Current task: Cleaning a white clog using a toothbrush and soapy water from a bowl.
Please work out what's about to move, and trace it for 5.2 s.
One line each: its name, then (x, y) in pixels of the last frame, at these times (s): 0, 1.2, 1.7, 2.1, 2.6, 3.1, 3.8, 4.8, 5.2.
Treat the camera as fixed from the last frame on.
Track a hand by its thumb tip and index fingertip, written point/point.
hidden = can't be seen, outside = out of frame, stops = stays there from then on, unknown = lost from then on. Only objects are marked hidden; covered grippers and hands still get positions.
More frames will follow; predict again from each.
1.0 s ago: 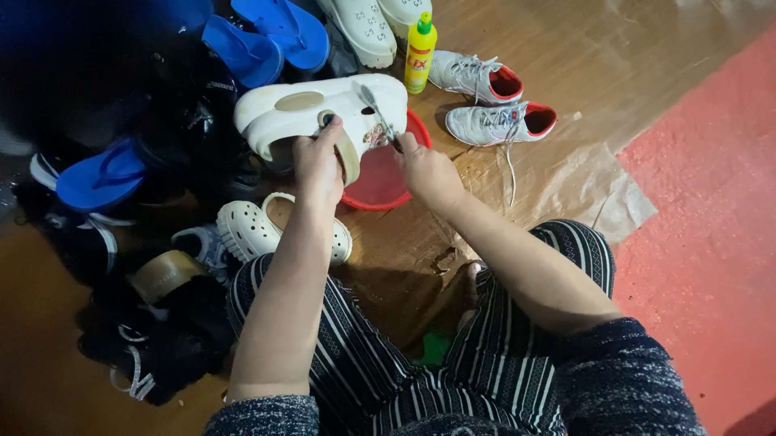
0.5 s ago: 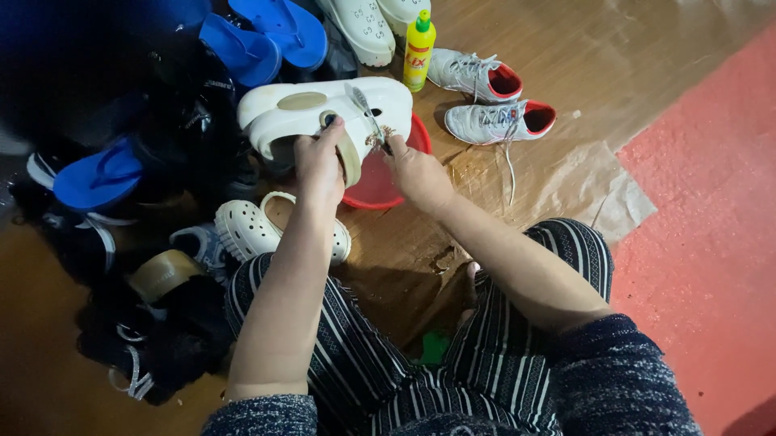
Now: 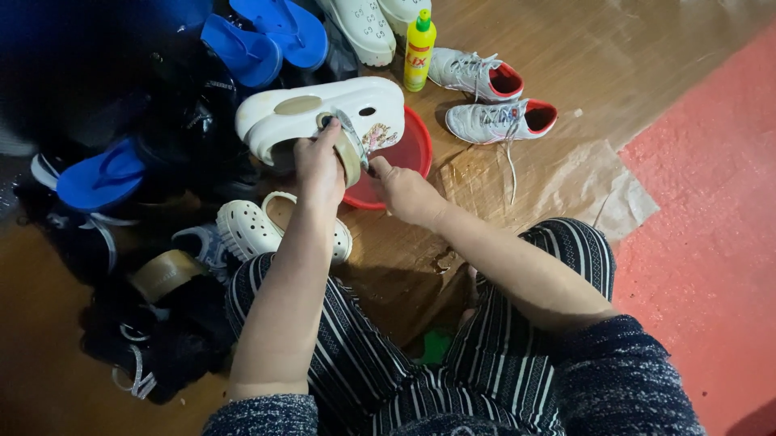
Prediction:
white clog with tan strap: (320, 119) (318, 116) (311, 115) (304, 115) (311, 122) (289, 120) (317, 118) (327, 112) (305, 107)
toothbrush: (359, 149) (400, 122) (409, 122) (405, 122) (404, 174) (430, 126) (395, 131) (396, 122) (377, 137)
left hand: (338, 112)/(333, 116) (338, 112)/(334, 109) (337, 112)/(333, 113) (326, 105)/(321, 107) (328, 106)/(321, 117) (312, 104)/(299, 111) (337, 109)/(326, 112) (360, 112)/(351, 111) (316, 94)/(315, 102)
right hand: (379, 186)/(378, 173) (394, 155)/(397, 146) (401, 152)/(401, 144) (408, 156)/(406, 150) (418, 181)/(423, 181) (453, 143)/(447, 139) (407, 153)/(404, 144) (404, 145)/(403, 135) (393, 165)/(392, 155)

